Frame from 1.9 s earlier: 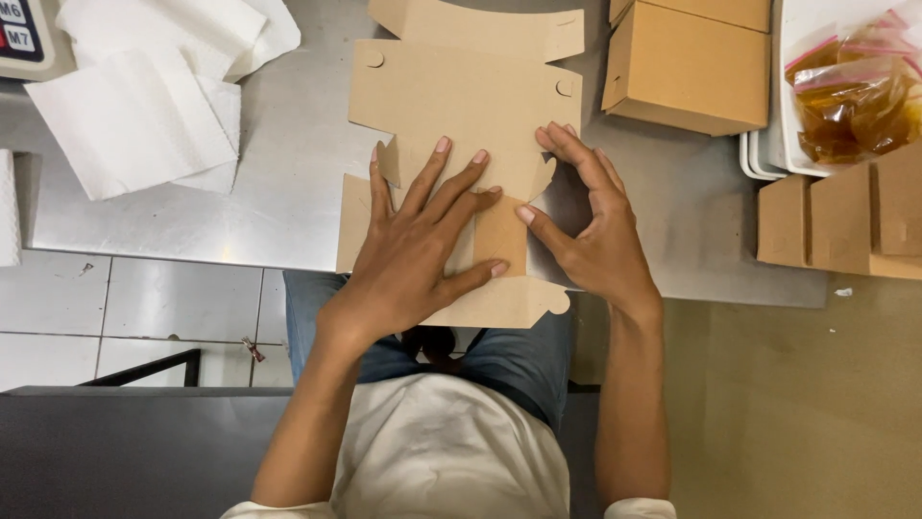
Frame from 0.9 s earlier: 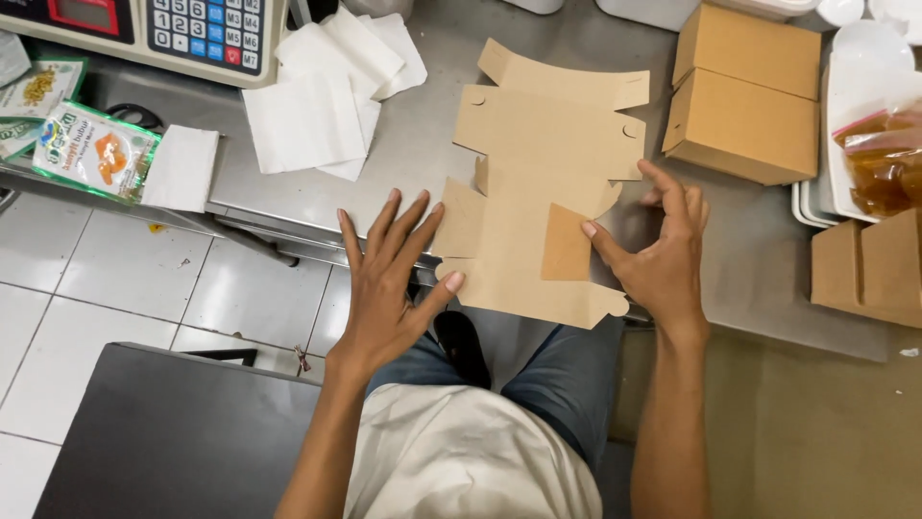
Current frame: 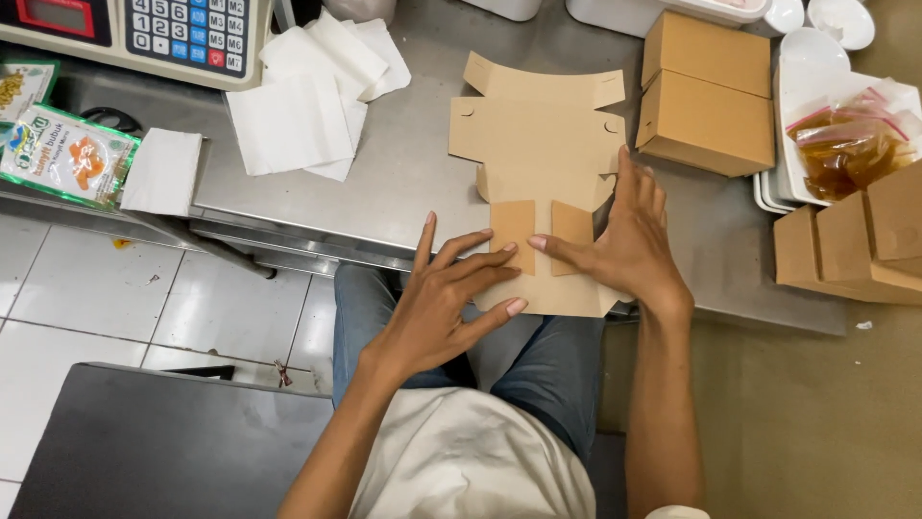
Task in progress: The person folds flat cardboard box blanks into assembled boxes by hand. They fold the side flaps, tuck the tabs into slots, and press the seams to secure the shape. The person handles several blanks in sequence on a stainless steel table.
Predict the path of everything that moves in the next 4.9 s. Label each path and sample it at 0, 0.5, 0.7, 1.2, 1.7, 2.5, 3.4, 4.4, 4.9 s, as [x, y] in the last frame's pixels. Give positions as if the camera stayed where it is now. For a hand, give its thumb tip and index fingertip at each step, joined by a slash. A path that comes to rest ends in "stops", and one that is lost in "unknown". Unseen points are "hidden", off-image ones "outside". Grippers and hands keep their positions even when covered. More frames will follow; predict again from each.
left hand: [525, 305]/[520, 276] [494, 274]/[468, 126] [498, 265]/[460, 125] [504, 251]/[460, 122] [502, 231]/[453, 117] [499, 208]/[449, 116] [500, 252]/[462, 122] [498, 223]/[458, 121] [500, 263]/[465, 126]

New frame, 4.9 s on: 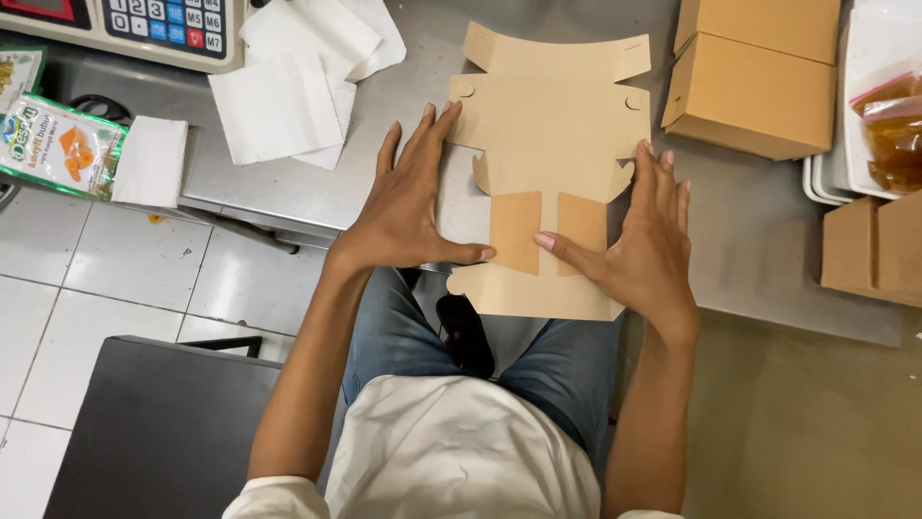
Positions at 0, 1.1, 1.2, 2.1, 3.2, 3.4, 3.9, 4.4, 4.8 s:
left hand: [496, 260]/[457, 107] [499, 211]/[442, 99] [499, 209]/[435, 94] [496, 230]/[439, 98] [500, 246]/[448, 105] [499, 216]/[447, 103] [498, 194]/[439, 96] [500, 251]/[457, 103] [503, 244]/[452, 103]

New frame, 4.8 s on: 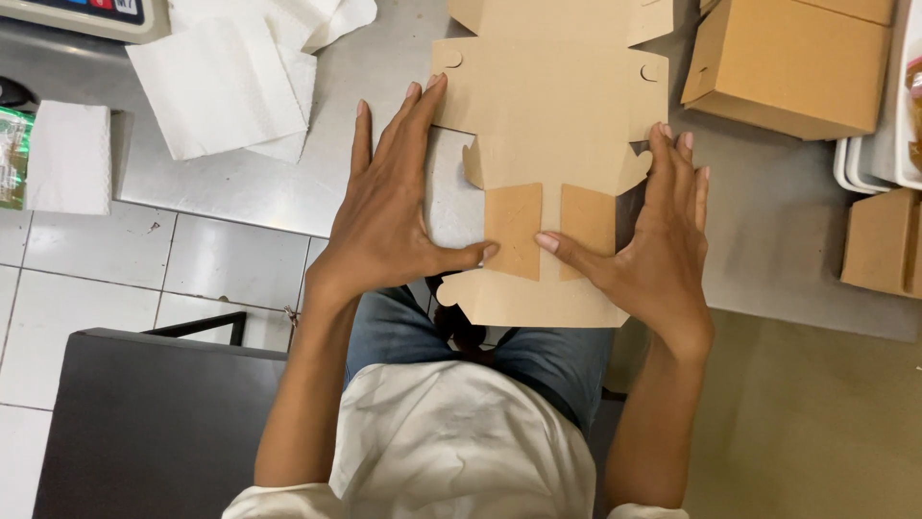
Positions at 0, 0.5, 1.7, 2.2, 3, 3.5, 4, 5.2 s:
flat brown cardboard box blank: [549, 159] [550, 162] [662, 314] [496, 246] [511, 239] [514, 235] [507, 239] [503, 240]
left hand: [501, 250]/[438, 84] [497, 182]/[423, 80] [407, 332]/[338, 299] [417, 128]/[412, 122] [547, 242]/[535, 167] [545, 247]/[540, 160] [544, 252]/[552, 176] [550, 266]/[562, 200]
right hand: [540, 239]/[656, 126] [603, 221]/[699, 126] [877, 347]/[895, 310] [648, 189]/[655, 186] [628, 171]/[625, 159] [655, 171]/[612, 128] [642, 199]/[628, 173] [584, 189]/[592, 186]

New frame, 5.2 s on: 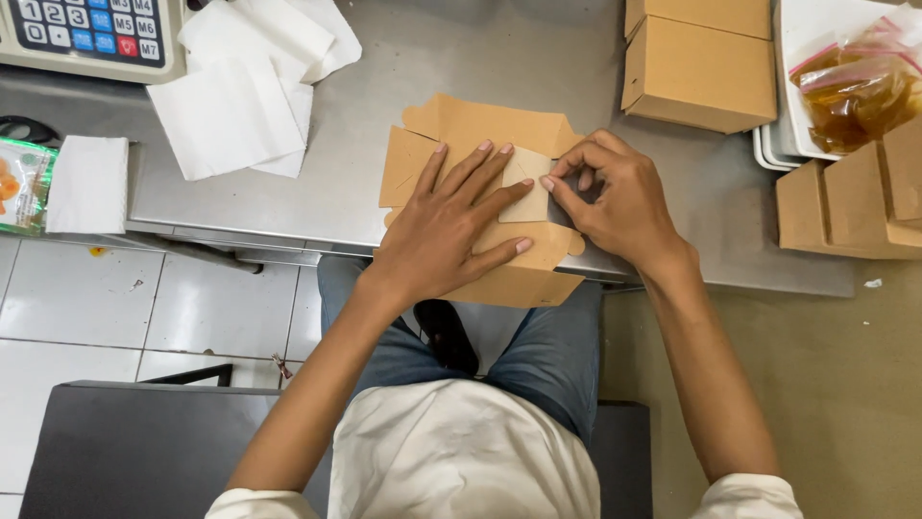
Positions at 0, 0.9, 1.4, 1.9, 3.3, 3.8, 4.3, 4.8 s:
right hand: [552, 182]/[558, 178] [559, 216]/[568, 214] [546, 211]/[553, 207] [544, 172]/[548, 169] [549, 201]/[556, 195] [542, 200]/[550, 197] [545, 173]/[553, 171] [547, 143]/[554, 150]

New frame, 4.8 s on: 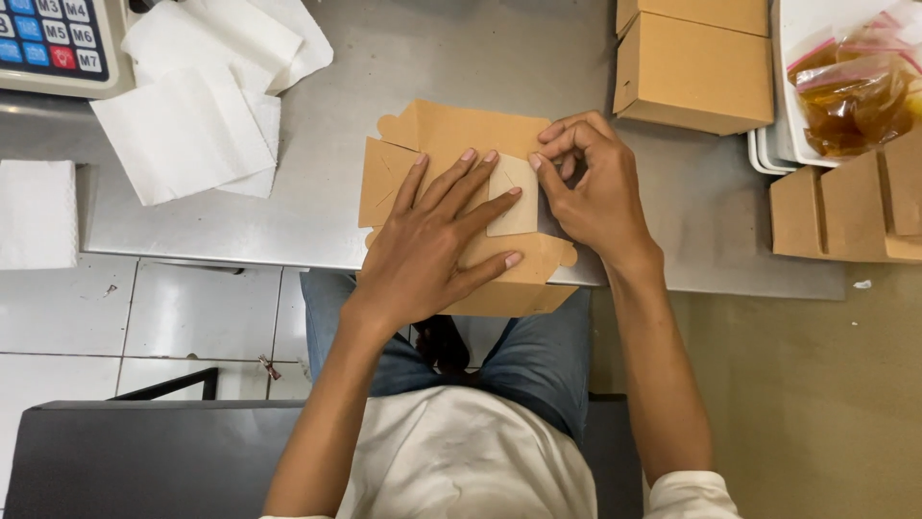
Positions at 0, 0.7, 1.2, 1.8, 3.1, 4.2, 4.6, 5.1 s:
flat brown cardboard box blank: [467, 238] [464, 240] [431, 246] [429, 243] [438, 201] [472, 205] [498, 210] [494, 219]
left hand: [519, 256]/[519, 190] [509, 259]/[518, 195] [468, 241]/[479, 178] [470, 247]/[486, 182] [474, 220]/[484, 155] [415, 216]/[358, 149] [479, 244]/[445, 169] [433, 198]/[442, 127]
right hand: [537, 155]/[545, 163] [542, 158]/[552, 164] [539, 171]/[548, 176] [495, 200]/[484, 121] [496, 164]/[488, 90] [536, 116]/[507, 93] [551, 124]/[534, 116] [555, 161]/[477, 172]

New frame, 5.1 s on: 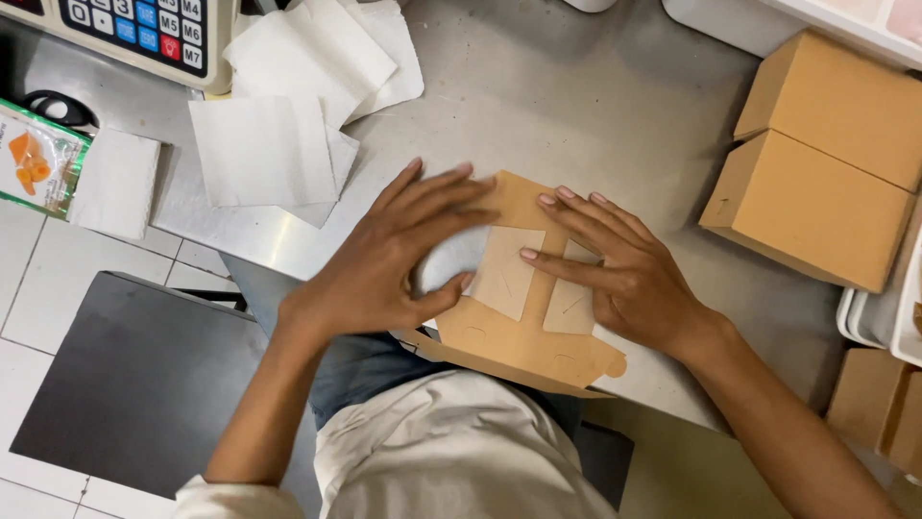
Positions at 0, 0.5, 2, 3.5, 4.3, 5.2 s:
left hand: [473, 280]/[502, 217] [485, 295]/[521, 175] [484, 275]/[506, 165] [496, 255]/[505, 167] [486, 267]/[501, 181] [495, 264]/[504, 171]

